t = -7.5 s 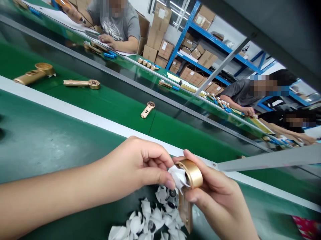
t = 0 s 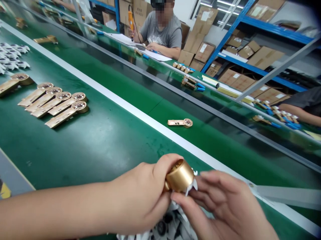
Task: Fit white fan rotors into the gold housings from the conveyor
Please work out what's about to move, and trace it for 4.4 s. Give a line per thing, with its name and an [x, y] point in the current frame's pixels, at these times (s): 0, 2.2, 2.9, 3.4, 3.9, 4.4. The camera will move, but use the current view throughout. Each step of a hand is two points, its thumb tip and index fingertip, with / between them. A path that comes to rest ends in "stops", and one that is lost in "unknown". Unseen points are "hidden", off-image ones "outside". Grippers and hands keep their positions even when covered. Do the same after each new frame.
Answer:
gold fan housing: [179, 177] hidden [100, 75] stops
gold fan housing: [180, 123] [180, 123] [180, 123] [180, 123] [130, 92] [141, 133]
white fan rotor: hidden [192, 153] [213, 162] [201, 149] [115, 92] [131, 113]
left hand: [169, 190]/[182, 162] [196, 159]/[198, 149] [216, 178]/[224, 154] [205, 165]/[208, 144] [118, 93]/[121, 85] [130, 121]/[136, 104]

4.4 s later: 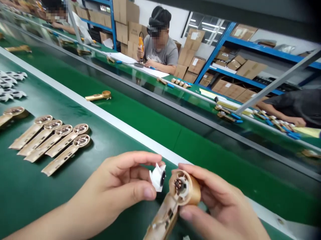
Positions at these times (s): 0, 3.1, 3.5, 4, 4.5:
gold fan housing: [173, 203] [165, 119] stops
white fan rotor: hidden [216, 214] [209, 210] outside outside
right hand: [178, 207]/[181, 169] outside outside outside outside

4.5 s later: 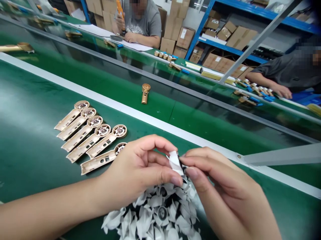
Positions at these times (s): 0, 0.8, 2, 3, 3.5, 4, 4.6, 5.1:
gold fan housing: [103, 160] [144, 153] [175, 147] [179, 119] stops
white fan rotor: [176, 163] [147, 120] [170, 141] hidden hidden hidden hidden hidden
white fan rotor: hidden hidden hidden [169, 154] [167, 152] [177, 168] [177, 168] [133, 95]
left hand: [182, 178]/[176, 154] [143, 125]/[148, 107] [156, 166]/[172, 126] [172, 162]/[179, 149] [172, 162]/[172, 152] [188, 190]/[177, 168] [186, 188]/[180, 168] [145, 101]/[135, 97]
right hand: [189, 171]/[178, 166] [153, 154]/[144, 137] [173, 156]/[176, 137] [234, 180]/[228, 179] [217, 171]/[217, 178] [184, 167]/[183, 171] [185, 169]/[182, 171] [145, 143]/[146, 129]

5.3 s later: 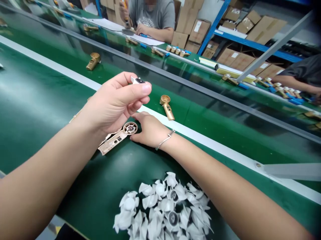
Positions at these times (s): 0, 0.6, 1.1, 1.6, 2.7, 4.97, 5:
gold fan housing: [118, 137] [201, 141] [203, 144] [198, 143] [151, 97] stops
gold fan housing: [103, 137] [103, 137] [103, 137] [103, 137] [103, 137] [164, 146] [165, 146]
white fan rotor: [139, 82] [184, 135] [189, 139] [189, 136] hidden hidden hidden
white fan rotor: hidden hidden hidden hidden [173, 152] [163, 104] [165, 105]
left hand: [150, 87]/[140, 86] [186, 148]/[193, 126] [190, 153]/[194, 131] [183, 155]/[198, 122] [182, 162]/[173, 149] [180, 131]/[171, 92] [180, 125]/[175, 94]
right hand: [134, 135]/[131, 123] [196, 155]/[205, 123] [197, 159]/[204, 128] [195, 153]/[197, 127] [248, 181]/[240, 183] [143, 127]/[147, 115] [156, 134]/[157, 119]

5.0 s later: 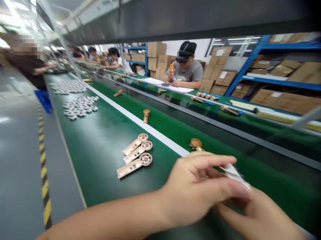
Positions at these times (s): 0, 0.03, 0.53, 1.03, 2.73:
gold fan housing: [215, 206] [216, 207] outside outside [266, 189]
white fan rotor: [235, 175] [235, 175] outside [267, 234] hidden
left hand: [267, 213]/[238, 163] [263, 205]/[241, 164] outside/[281, 231] outside/[277, 228] unknown
right hand: [197, 179]/[195, 164] [210, 191]/[207, 171] outside/[309, 233] outside/[279, 223] outside

